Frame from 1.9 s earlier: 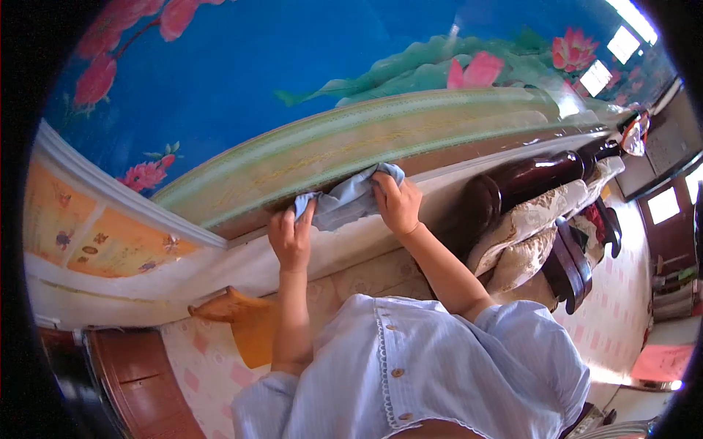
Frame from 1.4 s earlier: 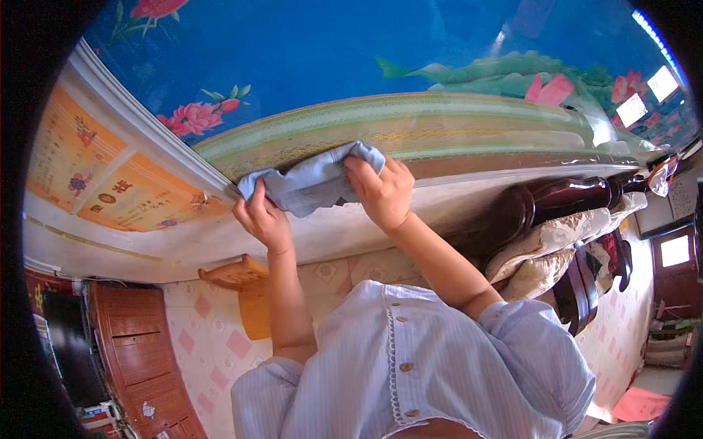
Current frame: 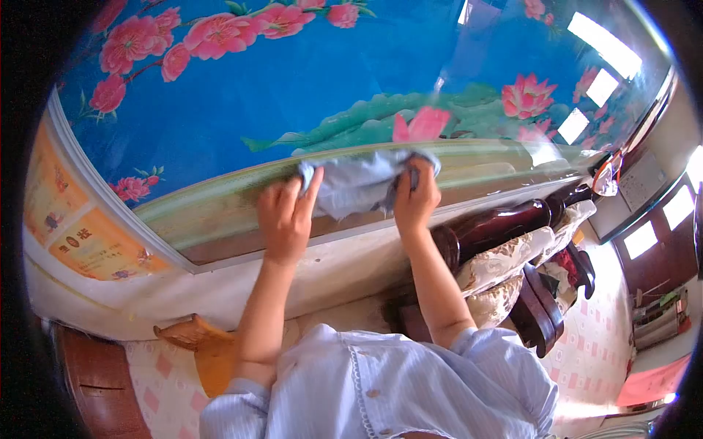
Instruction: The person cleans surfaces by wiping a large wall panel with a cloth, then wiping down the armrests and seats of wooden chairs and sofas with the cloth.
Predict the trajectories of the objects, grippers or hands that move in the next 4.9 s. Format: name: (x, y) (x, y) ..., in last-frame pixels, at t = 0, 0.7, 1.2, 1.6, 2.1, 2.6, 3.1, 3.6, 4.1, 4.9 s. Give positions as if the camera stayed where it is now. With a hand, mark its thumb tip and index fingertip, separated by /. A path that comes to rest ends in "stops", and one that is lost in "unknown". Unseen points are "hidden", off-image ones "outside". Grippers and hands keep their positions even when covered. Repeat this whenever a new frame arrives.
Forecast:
light blue cloth: (360, 182) (393, 181) (328, 84) (364, 154) outside (447, 50) outside (505, 32) outside (518, 122)
left hand: (303, 193)/(319, 169) (342, 184)/(360, 161) (238, 116)/(254, 71) (293, 176)/(313, 147) unknown
right hand: (405, 171)/(409, 162) (428, 173)/(431, 163) (387, 45)/(392, 32) (410, 140)/(414, 130) outside (490, 57)/(496, 45) outside (537, 39)/(546, 30) unknown

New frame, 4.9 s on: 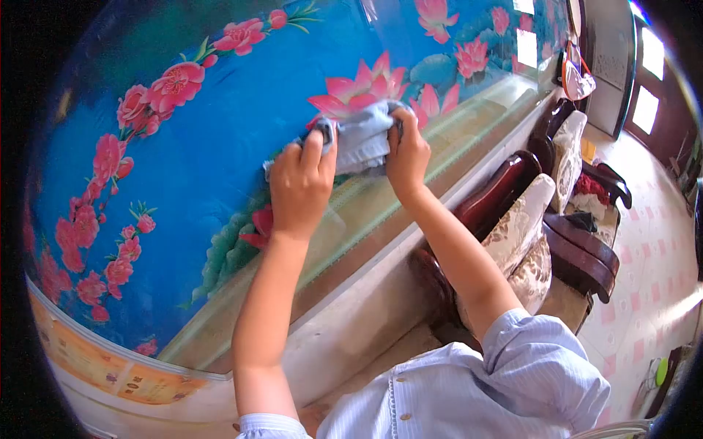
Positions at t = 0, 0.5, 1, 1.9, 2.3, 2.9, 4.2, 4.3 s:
light blue cloth: (360, 137) (379, 228) (387, 193) (334, 268) (298, 290) (276, 332) (125, 340) (115, 338)
left hand: (319, 155)/(333, 127) (342, 237)/(357, 217) (348, 213)/(369, 195) (303, 300)/(311, 284) (271, 314)/(274, 303) (255, 351)/(250, 340) (118, 352)/(103, 348) (97, 350)/(94, 347)
right hand: (392, 124)/(397, 115) (399, 214)/(400, 205) (411, 178)/(413, 169) (359, 251)/(357, 242) (320, 262)/(318, 253) (297, 313)/(291, 306) (119, 306)/(112, 301) (97, 298)/(90, 292)

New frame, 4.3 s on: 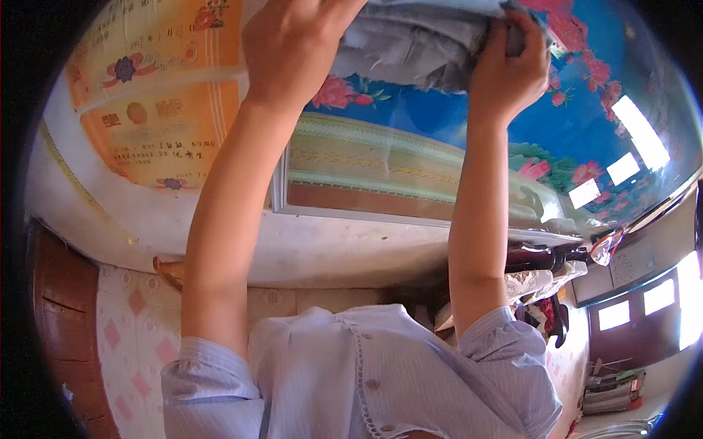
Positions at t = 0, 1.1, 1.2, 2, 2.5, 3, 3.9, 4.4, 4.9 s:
light blue cloth: (415, 42) (432, 33) (453, 9) (480, 6) (496, 6) outside (589, 19) (550, 120) (506, 167)
right hand: (493, 23)/(503, 13) (502, 37)/(512, 30) (528, 2)/(539, 1) unknown

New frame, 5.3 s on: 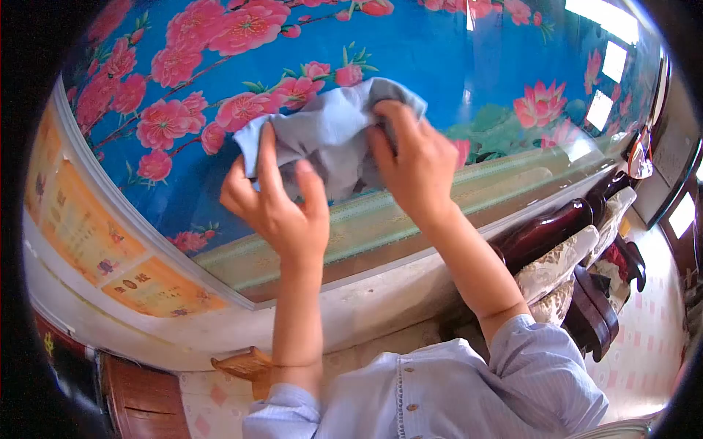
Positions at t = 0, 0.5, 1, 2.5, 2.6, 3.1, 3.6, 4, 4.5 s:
light blue cloth: (327, 134) (359, 220) (261, 235) (257, 228) (227, 235) (196, 229) (358, 174) (451, 171) (404, 212)
left hand: (296, 164)/(273, 127) (319, 236)/(320, 213) (236, 262)/(230, 241) (242, 254)/(225, 233) (217, 259)/(197, 239) (187, 250)/(162, 230) (336, 200)/(306, 176) (418, 194)/(420, 168) (376, 232)/(383, 215)
right hand: (380, 131)/(383, 113) (388, 218)/(390, 204) (289, 231)/(280, 219) (281, 209)/(278, 196) (251, 218)/(242, 206) (222, 225)/(208, 212) (393, 168)/(393, 155) (475, 167)/(477, 157) (423, 202)/(424, 192)

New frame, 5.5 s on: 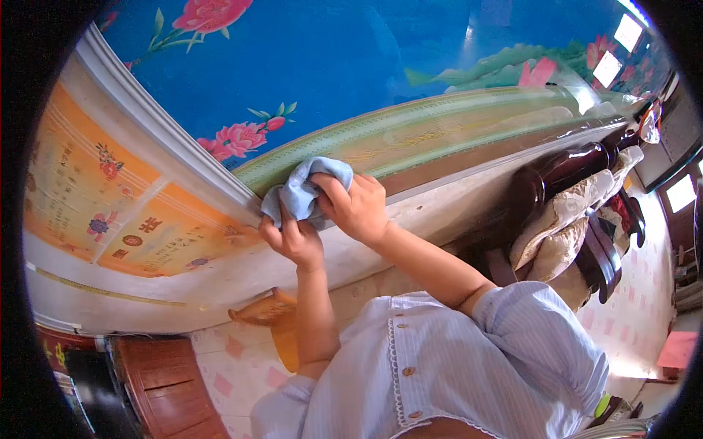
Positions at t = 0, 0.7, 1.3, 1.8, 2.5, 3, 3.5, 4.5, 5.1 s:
light blue cloth: (303, 191) (443, 163) (316, 217) (406, 184) (544, 141) (478, 113) (496, 64) outside (625, 23)
left hand: (296, 206)/(281, 192) (417, 188)/(424, 162) (306, 237)/(304, 225) (396, 199)/(388, 181) (525, 151)/(536, 136) (464, 131)/(465, 111) (471, 87)/(472, 64) outside unknown
right hand: (322, 197)/(315, 177) (442, 164)/(453, 147) (330, 219)/(323, 205) (416, 193)/(419, 175) (545, 142)/(554, 132) (487, 124)/(495, 108) (514, 76)/(523, 60) unknown

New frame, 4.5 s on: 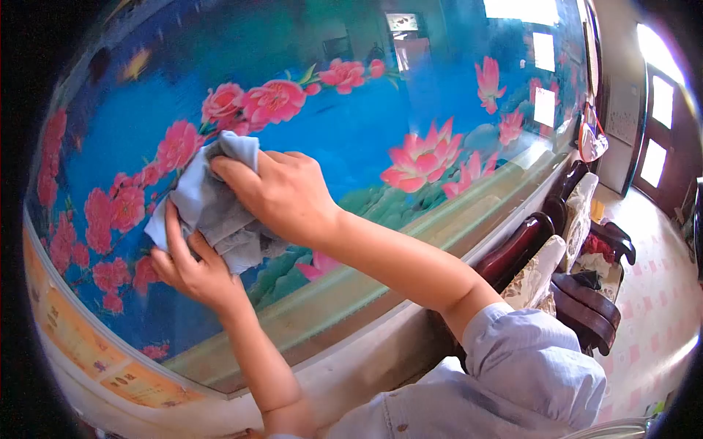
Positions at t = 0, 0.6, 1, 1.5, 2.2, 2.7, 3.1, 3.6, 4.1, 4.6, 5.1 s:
light blue cloth: (214, 203) (407, 94) (454, 159) (445, 229) (486, 125) (474, 235) (447, 279) (453, 268) (388, 290) (450, 225) (363, 316)
left hand: (193, 223)/(175, 199) (381, 103)/(384, 76) (439, 167)/(439, 158) (427, 249)/(425, 250) (477, 131)/(475, 133) (464, 247)/(461, 248) (436, 290)/(435, 290) (438, 277)/(438, 275) (363, 299)/(374, 283) (430, 250)/(433, 240) (343, 336)/(348, 326)
right hand: (240, 189)/(226, 165) (415, 75)/(410, 56) (462, 153)/(463, 138) (447, 237)/(449, 215) (493, 121)/(493, 111) (474, 241)/(477, 226) (444, 290)/(449, 274) (457, 269)/(466, 248) (399, 293)/(418, 261) (460, 224)/(467, 196) (377, 316)/(379, 287)

